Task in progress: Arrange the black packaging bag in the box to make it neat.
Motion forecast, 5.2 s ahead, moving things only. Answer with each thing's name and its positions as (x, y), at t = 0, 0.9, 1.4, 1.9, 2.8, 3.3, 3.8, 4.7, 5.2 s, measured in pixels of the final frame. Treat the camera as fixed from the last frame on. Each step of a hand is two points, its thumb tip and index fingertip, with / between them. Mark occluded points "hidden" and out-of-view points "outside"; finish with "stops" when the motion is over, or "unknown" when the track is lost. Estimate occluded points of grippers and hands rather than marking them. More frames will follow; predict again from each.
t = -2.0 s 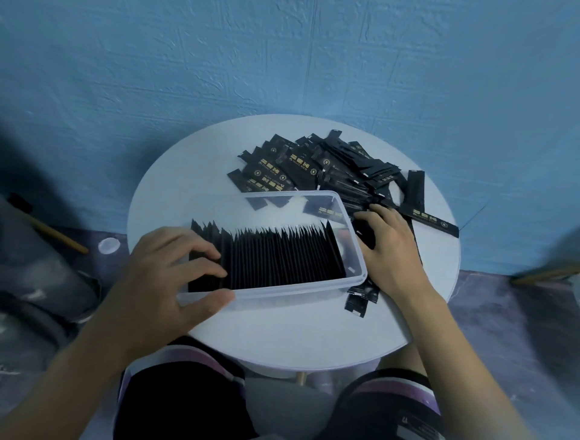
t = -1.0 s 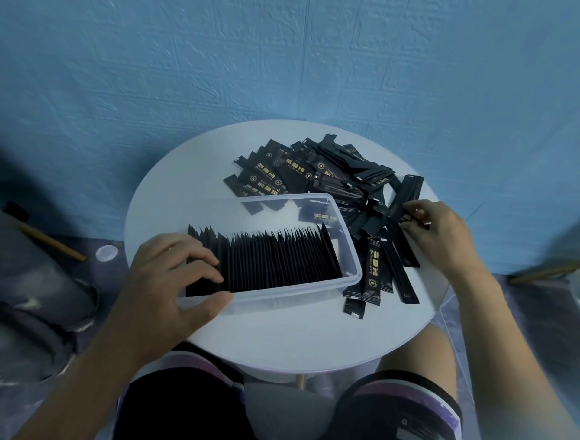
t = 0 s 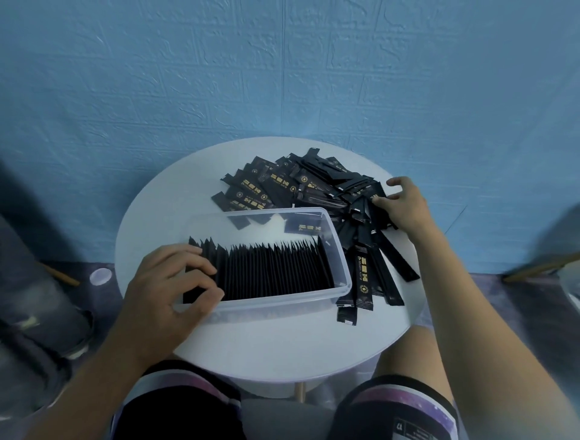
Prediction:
bunch of black packaging bags: (380, 210) (377, 208) (349, 191) (238, 266) (231, 265) (237, 259) (233, 261) (224, 269) (228, 268)
left hand: (216, 282)/(212, 294) (217, 278)/(214, 291) (219, 278)/(213, 291) (226, 279)/(219, 285) (224, 278)/(218, 284) (225, 278)/(222, 286) (224, 276)/(218, 282) (225, 280)/(214, 284) (224, 279)/(221, 279)
right hand: (373, 197)/(385, 185) (376, 205)/(375, 197) (346, 187)/(344, 182) (238, 259)/(238, 254) (224, 266)/(241, 278) (228, 243)/(257, 260) (217, 240)/(239, 254) (215, 245)/(236, 269) (217, 259)/(234, 271)

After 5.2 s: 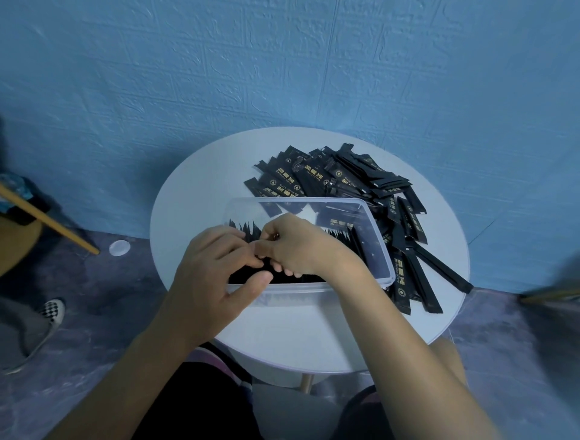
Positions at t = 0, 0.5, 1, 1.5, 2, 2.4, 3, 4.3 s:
bunch of black packaging bags: (422, 279) (422, 279) (422, 279) (422, 279) (422, 279) (429, 277) (440, 271) (294, 227)
right hand: (252, 244)/(267, 258) (258, 249)/(269, 250) (260, 251)/(269, 255) (276, 243)/(288, 253) (399, 232)/(406, 233) (415, 267)/(426, 254) (422, 259)/(430, 263) (284, 224)/(290, 222)

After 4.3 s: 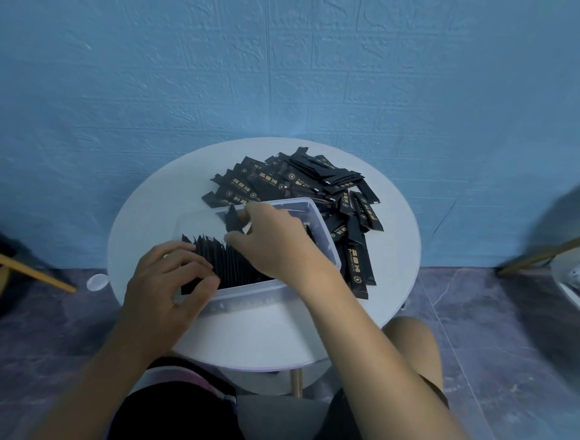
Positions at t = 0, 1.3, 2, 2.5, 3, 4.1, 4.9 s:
bunch of black packaging bags: (237, 232) (222, 262) (223, 264) hidden hidden hidden hidden
bunch of black packaging bags: (358, 261) (358, 261) (358, 261) (358, 261) (358, 261) (371, 265) (363, 271)
left hand: (210, 271)/(214, 281) (212, 272)/(217, 273) (211, 273)/(214, 279) (212, 273)/(215, 280) (211, 273)/(216, 283) (219, 263)/(222, 275) (220, 261)/(222, 273)
right hand: (230, 231)/(238, 228) (219, 259)/(224, 234) (227, 271)/(234, 272) (238, 253)/(248, 253) (343, 231)/(353, 229) (355, 248)/(352, 239) (357, 231)/(367, 226)

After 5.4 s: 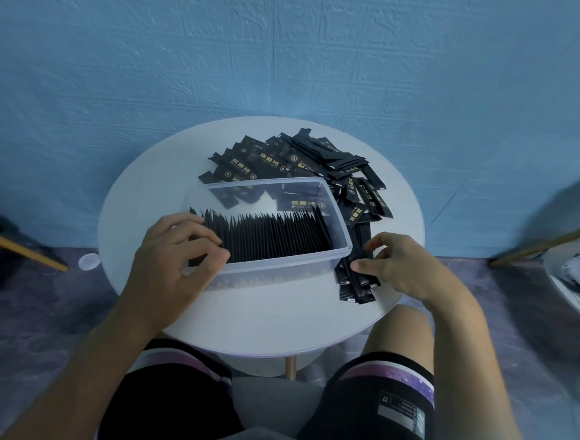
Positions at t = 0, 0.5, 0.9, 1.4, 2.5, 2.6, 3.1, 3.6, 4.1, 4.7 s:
bunch of black packaging bags: (361, 266) (356, 260) (359, 265) (361, 266) (229, 233) (228, 234) (227, 236) (228, 236) (228, 237) (233, 235)
left hand: (219, 244)/(221, 257) (218, 244)/(221, 256) (219, 243)/(221, 258) (219, 243)/(220, 258) (220, 244)/(221, 244) (220, 245)/(225, 243) (219, 246)/(224, 247) (220, 245)/(229, 242) (220, 246)/(223, 246) (221, 247)/(223, 248)
right hand: (348, 261)/(362, 256) (338, 265)/(362, 272) (350, 267)/(381, 273) (356, 268)/(367, 263) (234, 229)/(238, 225) (231, 231)/(237, 223) (233, 235)/(238, 225) (231, 229)/(243, 245) (232, 224)/(242, 242) (245, 231)/(252, 248)

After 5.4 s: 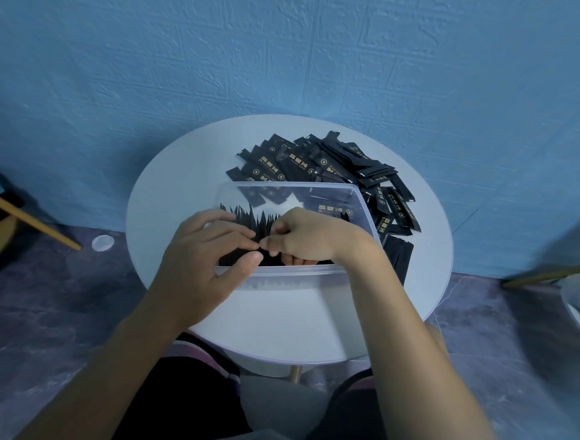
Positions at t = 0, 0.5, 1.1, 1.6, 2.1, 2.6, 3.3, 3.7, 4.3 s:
bunch of black packaging bags: (398, 259) (398, 259) (398, 259) (398, 259) (399, 265) (399, 263) (416, 253) (342, 207) (281, 239)
left hand: (252, 247)/(252, 247) (251, 247)/(253, 248) (252, 246)/(254, 247) (252, 247)/(256, 247) (252, 246)/(254, 245) (251, 246)/(255, 247) (251, 246)/(254, 245) (254, 247)/(257, 247) (262, 255)/(265, 253)
right hand: (262, 241)/(275, 255) (257, 251)/(271, 247) (256, 248)/(258, 205) (293, 226)/(292, 198) (388, 242)/(402, 243) (397, 250)/(405, 240) (398, 248)/(408, 238) (321, 203)/(331, 202) (265, 233)/(283, 222)

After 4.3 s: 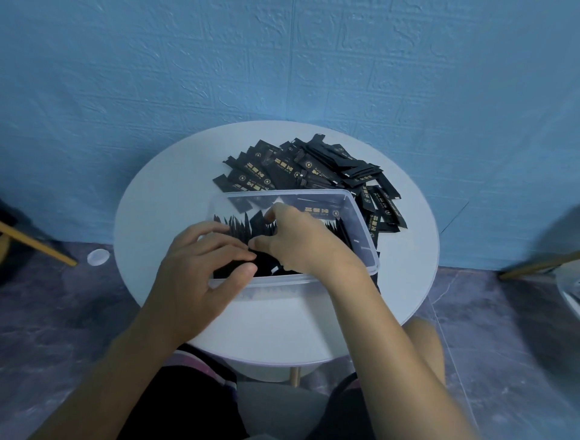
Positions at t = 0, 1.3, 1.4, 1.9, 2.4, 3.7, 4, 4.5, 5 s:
bunch of black packaging bags: (262, 242) (252, 241) (251, 242) (248, 243) (252, 246) hidden hidden hidden hidden
bunch of black packaging bags: (376, 277) (376, 277) (376, 277) (376, 277) (376, 277) (376, 277) (376, 277) (388, 289) (399, 222)
right hand: (250, 237)/(267, 226) (253, 233)/(255, 227) (253, 236)/(254, 230) (252, 239)/(253, 227) (253, 243)/(258, 249) (352, 204)/(344, 197) (365, 253)/(377, 244) (375, 278)/(379, 264) (384, 217)/(389, 227)

